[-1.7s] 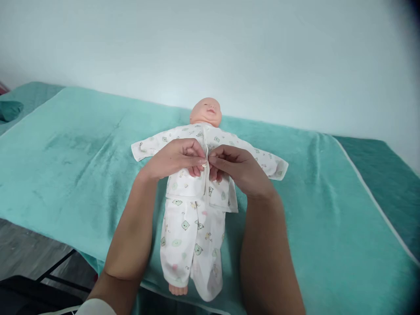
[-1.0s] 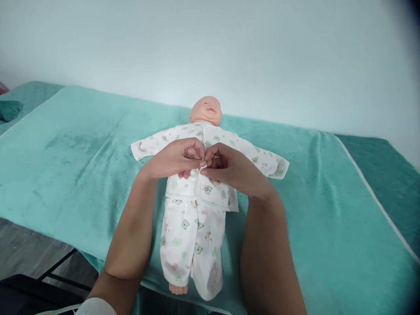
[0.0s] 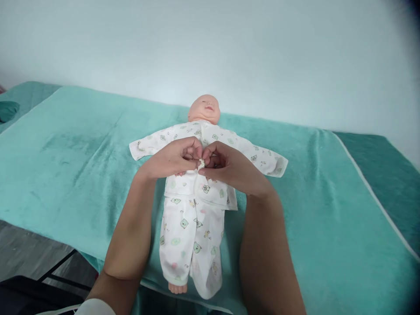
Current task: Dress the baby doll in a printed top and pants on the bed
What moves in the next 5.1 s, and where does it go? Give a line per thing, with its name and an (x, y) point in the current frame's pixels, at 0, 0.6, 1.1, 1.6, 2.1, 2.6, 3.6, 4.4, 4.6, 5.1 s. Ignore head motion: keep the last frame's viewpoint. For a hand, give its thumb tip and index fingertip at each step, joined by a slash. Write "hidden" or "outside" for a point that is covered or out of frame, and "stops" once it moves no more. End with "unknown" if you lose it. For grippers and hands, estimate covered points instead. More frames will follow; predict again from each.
left hand: (198, 168)/(197, 160) (196, 168)/(201, 162) (195, 138)/(198, 139) (192, 140)/(205, 142) (203, 135)/(208, 125) (201, 135)/(207, 125) (134, 154)/(136, 139) (128, 157)/(130, 140) (131, 172)/(129, 154) (160, 217)/(170, 207)
right hand: (199, 171)/(204, 162) (203, 163)/(207, 157) (215, 144)/(220, 144) (211, 144)/(209, 132) (205, 141)/(203, 128) (206, 137)/(202, 126) (271, 167)/(276, 159) (275, 163)/(277, 157) (255, 172)/(259, 161) (222, 233)/(221, 213)

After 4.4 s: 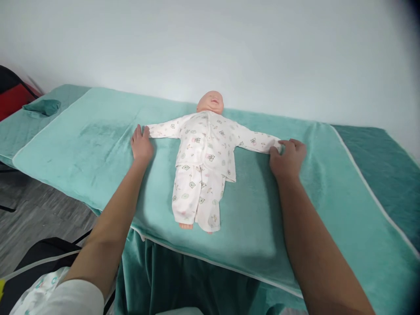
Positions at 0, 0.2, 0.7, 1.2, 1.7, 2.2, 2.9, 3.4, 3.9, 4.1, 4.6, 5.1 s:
left hand: (146, 142)/(148, 129) (149, 153)/(148, 138) (173, 185)/(181, 178) (182, 225)/(180, 213) (178, 224)/(180, 219) (194, 226)/(197, 217) (196, 230)/(200, 229) (197, 232)/(202, 227) (186, 225)/(189, 224) (181, 190)/(181, 176) (173, 188)/(173, 173) (191, 155)/(186, 140)
right hand: (272, 148)/(274, 143) (253, 153)/(257, 144) (222, 196)/(222, 182) (196, 225)/(193, 218) (194, 233)/(189, 236) (205, 226)/(210, 228) (207, 228)/(201, 218) (209, 230)/(200, 219) (219, 240)/(213, 238) (230, 212)/(224, 203) (221, 207)/(214, 200) (229, 156)/(223, 158)

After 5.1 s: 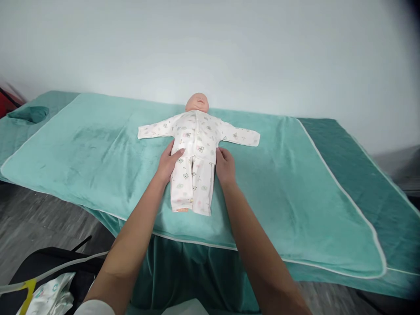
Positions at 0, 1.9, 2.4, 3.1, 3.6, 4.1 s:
white garment with teal print: (47, 296) outside (31, 300) (129, 253) (145, 220) (280, 173)
left hand: (184, 149)/(178, 138) (57, 301)/(49, 283) (55, 303)/(62, 280) (126, 226)/(148, 202) (146, 220)/(147, 196) (166, 202)/(166, 195)
right hand: (217, 148)/(212, 151) outside/(199, 309) outside (145, 278)/(164, 206) (167, 232)/(170, 203) (276, 182)/(296, 168)

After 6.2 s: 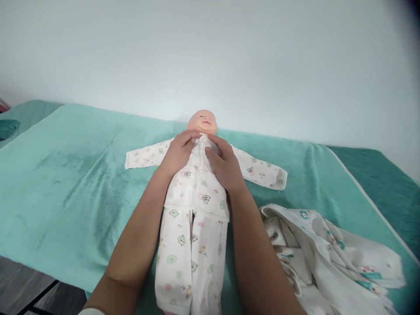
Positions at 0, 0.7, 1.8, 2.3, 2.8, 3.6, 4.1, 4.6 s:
left hand: (193, 140)/(205, 139) (194, 141)/(204, 138) (194, 152)/(201, 151) (195, 153)/(202, 151) (193, 154)/(206, 152) (195, 154)/(204, 156) (202, 172)/(199, 174) (203, 174)/(196, 174)
right hand: (208, 149)/(205, 138) (204, 150)/(203, 134) (215, 149)/(208, 145) (213, 153)/(204, 156) (211, 150)/(203, 146) (216, 153)/(213, 159) (219, 157)/(213, 161) (212, 175)/(204, 178)

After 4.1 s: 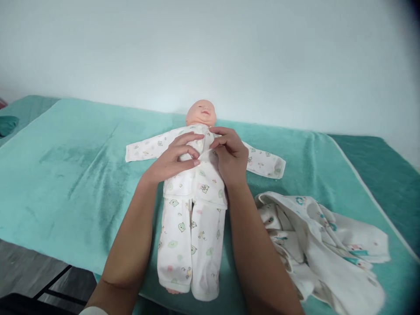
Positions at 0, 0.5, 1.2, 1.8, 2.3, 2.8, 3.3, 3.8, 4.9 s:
left hand: (201, 162)/(197, 164) (201, 164)/(194, 164) (199, 165)/(194, 166) (197, 162)/(202, 161) (200, 160)/(186, 164) (201, 158)/(202, 157) (202, 157)/(204, 157) (201, 156)/(205, 157) (203, 152)/(202, 156)
right hand: (217, 146)/(211, 151) (210, 164)/(202, 168) (200, 169)/(199, 167) (199, 167)/(202, 167) (205, 162)/(207, 162) (206, 160)/(202, 158) (204, 162)/(200, 157) (204, 161)/(202, 157) (204, 164)/(200, 153)

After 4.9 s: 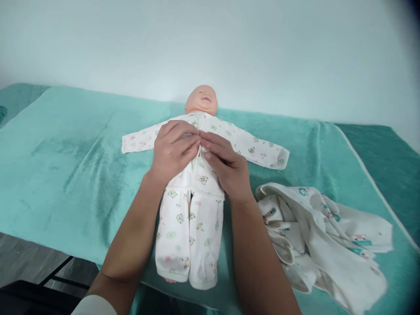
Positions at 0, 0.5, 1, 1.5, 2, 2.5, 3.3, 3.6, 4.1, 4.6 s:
left hand: (202, 140)/(202, 146) (205, 139)/(208, 140) (206, 143)/(209, 145) (203, 144)/(202, 147) (198, 136)/(203, 139) (198, 133)/(203, 136) (192, 134)/(196, 129) (202, 142)/(198, 133) (193, 144)/(192, 148) (176, 136)/(173, 141)
right hand: (204, 154)/(200, 142) (215, 156)/(209, 141) (216, 152)/(208, 144) (212, 152)/(202, 145) (205, 157)/(199, 137) (204, 156)/(199, 138) (195, 164)/(197, 158) (213, 158)/(211, 151) (225, 154)/(224, 142) (228, 151)/(234, 134)

